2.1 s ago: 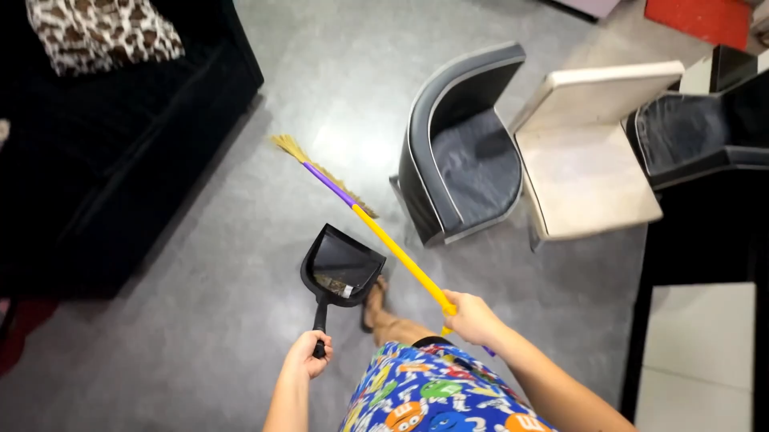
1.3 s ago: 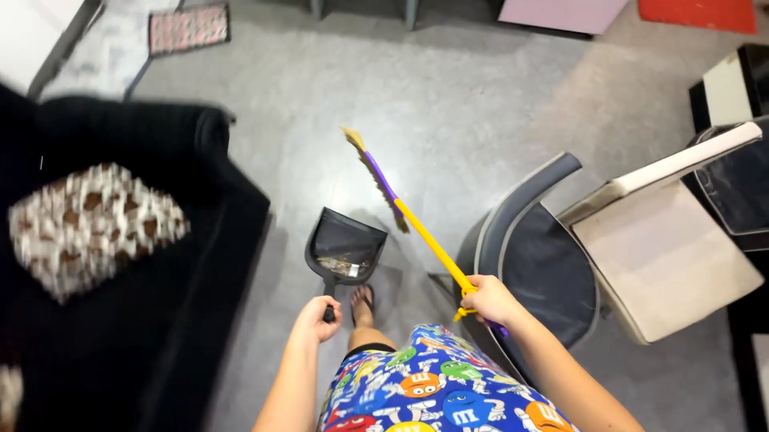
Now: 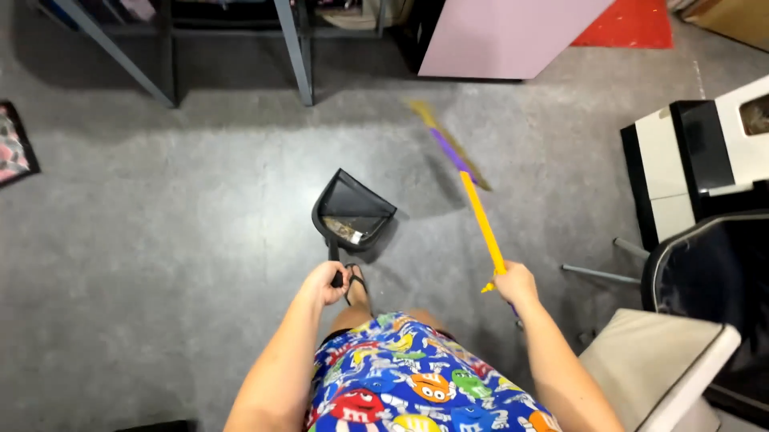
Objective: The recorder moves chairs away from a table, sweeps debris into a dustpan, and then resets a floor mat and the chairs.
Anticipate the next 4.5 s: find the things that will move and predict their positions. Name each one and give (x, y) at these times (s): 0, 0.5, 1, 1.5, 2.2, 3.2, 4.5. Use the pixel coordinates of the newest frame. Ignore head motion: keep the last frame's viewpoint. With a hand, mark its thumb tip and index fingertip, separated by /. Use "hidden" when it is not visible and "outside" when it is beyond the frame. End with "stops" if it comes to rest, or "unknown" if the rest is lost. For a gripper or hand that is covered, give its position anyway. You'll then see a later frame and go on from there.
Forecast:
yellow and purple broom: (466, 178) (502, 222) (380, 80) (364, 105) (396, 64) (353, 90) (340, 197)
black long-handled dustpan: (351, 212) (340, 182) (338, 149) (335, 142) (328, 174) (316, 182) (296, 228)
left hand: (347, 272)/(347, 272) (352, 237)/(352, 237) (352, 192)/(353, 194) (340, 169)/(340, 169) (337, 219)/(338, 220) (330, 211)/(326, 213) (318, 247)/(305, 251)
right hand: (494, 276)/(497, 272) (498, 204)/(500, 205) (389, 120)/(391, 122) (430, 131)/(427, 127) (456, 93)/(460, 92) (413, 112)/(415, 109) (418, 190)/(415, 190)

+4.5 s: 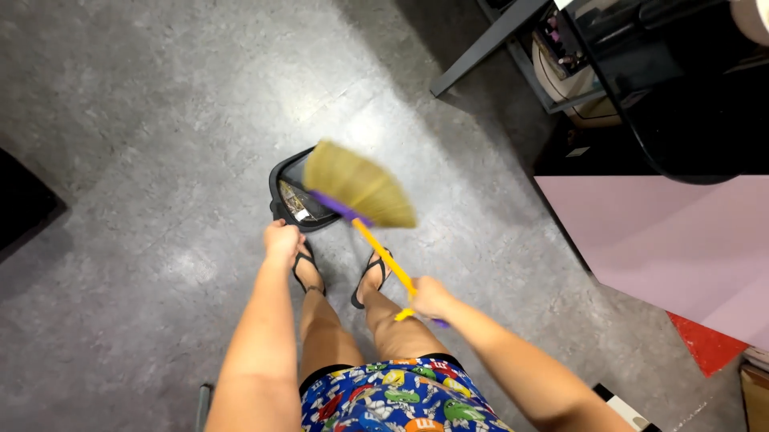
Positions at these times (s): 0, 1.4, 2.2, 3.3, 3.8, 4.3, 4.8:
yellow and purple broom: (358, 223) (307, 175) outside outside (348, 80) (457, 183) (264, 92)
black long-handled dustpan: (300, 196) (221, 186) (277, 68) (288, 58) (282, 63) (264, 76) (250, 83)
left hand: (295, 234)/(285, 219) (169, 239)/(156, 216) (222, 139)/(208, 130) (255, 108)/(243, 90) (227, 105)/(210, 84) (215, 114)/(208, 83) (214, 115)/(211, 85)
right hand: (415, 302)/(414, 295) (381, 354)/(389, 323) (444, 78)/(454, 68) (407, 54)/(405, 63) (437, 212)/(440, 199) (423, 244)/(423, 248) (305, 242)/(311, 220)

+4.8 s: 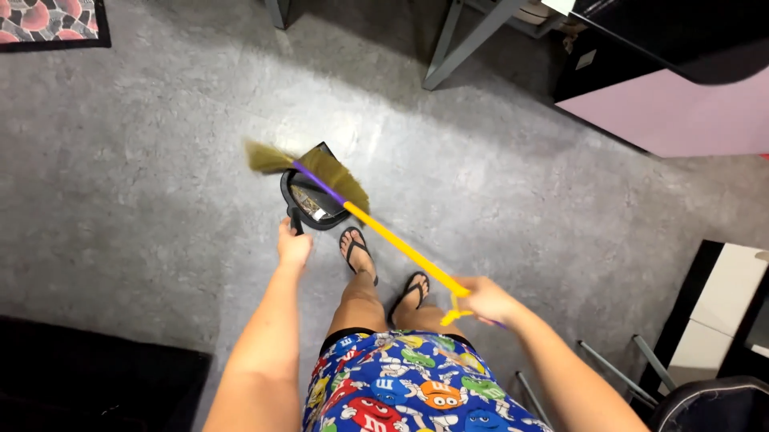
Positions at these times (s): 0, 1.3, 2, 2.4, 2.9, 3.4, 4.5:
yellow and purple broom: (350, 206) (522, 321) (447, 322) (518, 361) (403, 351) (348, 341) (331, 150)
black long-handled dustpan: (315, 196) (452, 271) (410, 287) (381, 285) (328, 284) (306, 290) (215, 214)
left hand: (308, 239)/(288, 216) (412, 295)/(409, 265) (381, 318)/(372, 288) (325, 324)/(317, 289) (294, 325)/(286, 294) (276, 327)/(261, 291) (182, 296)/(158, 274)
right hand: (461, 305)/(445, 281) outside (462, 416)/(455, 403) outside (382, 416)/(381, 419) outside (423, 305)/(423, 273)

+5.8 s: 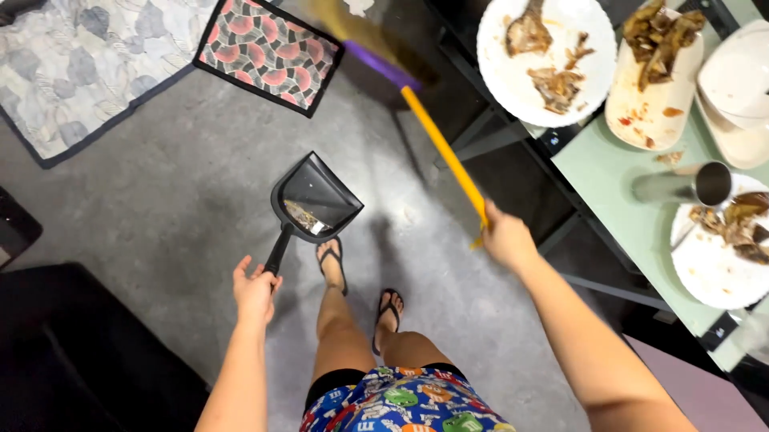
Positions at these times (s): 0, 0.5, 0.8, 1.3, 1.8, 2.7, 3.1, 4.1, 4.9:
yellow and purple broom: (407, 92) (369, 159) (315, 179) (372, 139) (287, 150) outside outside outside (16, 183)
black long-handled dustpan: (314, 200) (285, 171) (274, 176) (254, 181) (261, 180) (347, 117) (354, 126) stops
pink and black patterned mat: (269, 54) (269, 54) (269, 54) (269, 54) (269, 54) (269, 54) (269, 54) (250, 111) (189, 251)
left hand: (273, 277)/(247, 257) (265, 211)/(246, 198) (249, 211)/(231, 198) (225, 230)/(204, 218) (237, 221)/(220, 207) (355, 112)/(350, 118) (303, 139)/(300, 145) (223, 94)/(226, 102) (120, 302)/(99, 306)
right hand: (485, 227)/(485, 200) (403, 241)/(408, 234) (440, 260)/(432, 235) (396, 213)/(406, 216) (397, 250)/(399, 226) (303, 67)/(315, 58) (298, 125)/(310, 115) (304, 95)/(313, 93) (134, 165)/(145, 169)

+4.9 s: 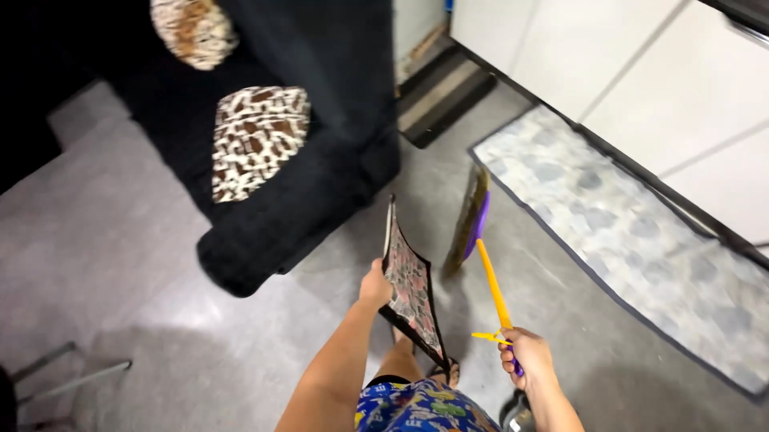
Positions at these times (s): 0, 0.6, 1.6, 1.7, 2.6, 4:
yellow and purple broom: (481, 244) (421, 217) (404, 222) (412, 216) (537, 216) outside
black long-handled dustpan: (518, 415) (518, 415) (518, 415) (518, 415) (518, 415) outside
pink and black patterned mat: (411, 288) (392, 266) (399, 231) stops
left hand: (383, 281)/(380, 263) (374, 238)/(378, 221) (377, 301)/(378, 287) (384, 296)/(385, 281) (431, 263)/(431, 251) outside
right hand: (505, 330)/(500, 330) (447, 301)/(445, 305) (421, 307)/(424, 307) (427, 303)/(427, 304) (535, 309)/(529, 306) outside

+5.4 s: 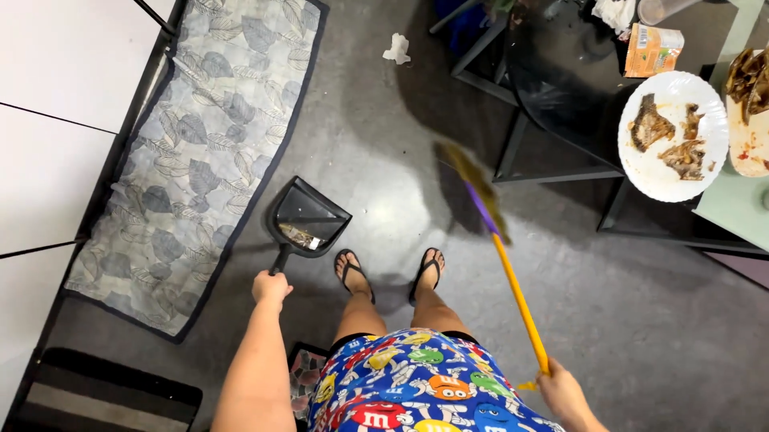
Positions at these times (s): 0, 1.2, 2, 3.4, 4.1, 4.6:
yellow and purple broom: (496, 238) (421, 32) (337, 172) (367, 148) (241, 272) (146, 271)
black long-handled dustpan: (306, 220) (297, 199) (305, 198) (295, 241) (277, 315) (269, 350)
crumpled white tissue: (396, 49) (396, 49) hidden (272, 241) (247, 340) (237, 374)
left hand: (278, 275)/(278, 273) (271, 261)/(259, 258) (286, 224)/(273, 219) (290, 294)/(284, 289) (272, 404)/(265, 400) outside
right hand: (537, 373)/(539, 358) (481, 175)/(484, 146) (462, 201)/(444, 188) (427, 196)/(435, 198) (357, 256)/(350, 244) (165, 99)/(147, 154)

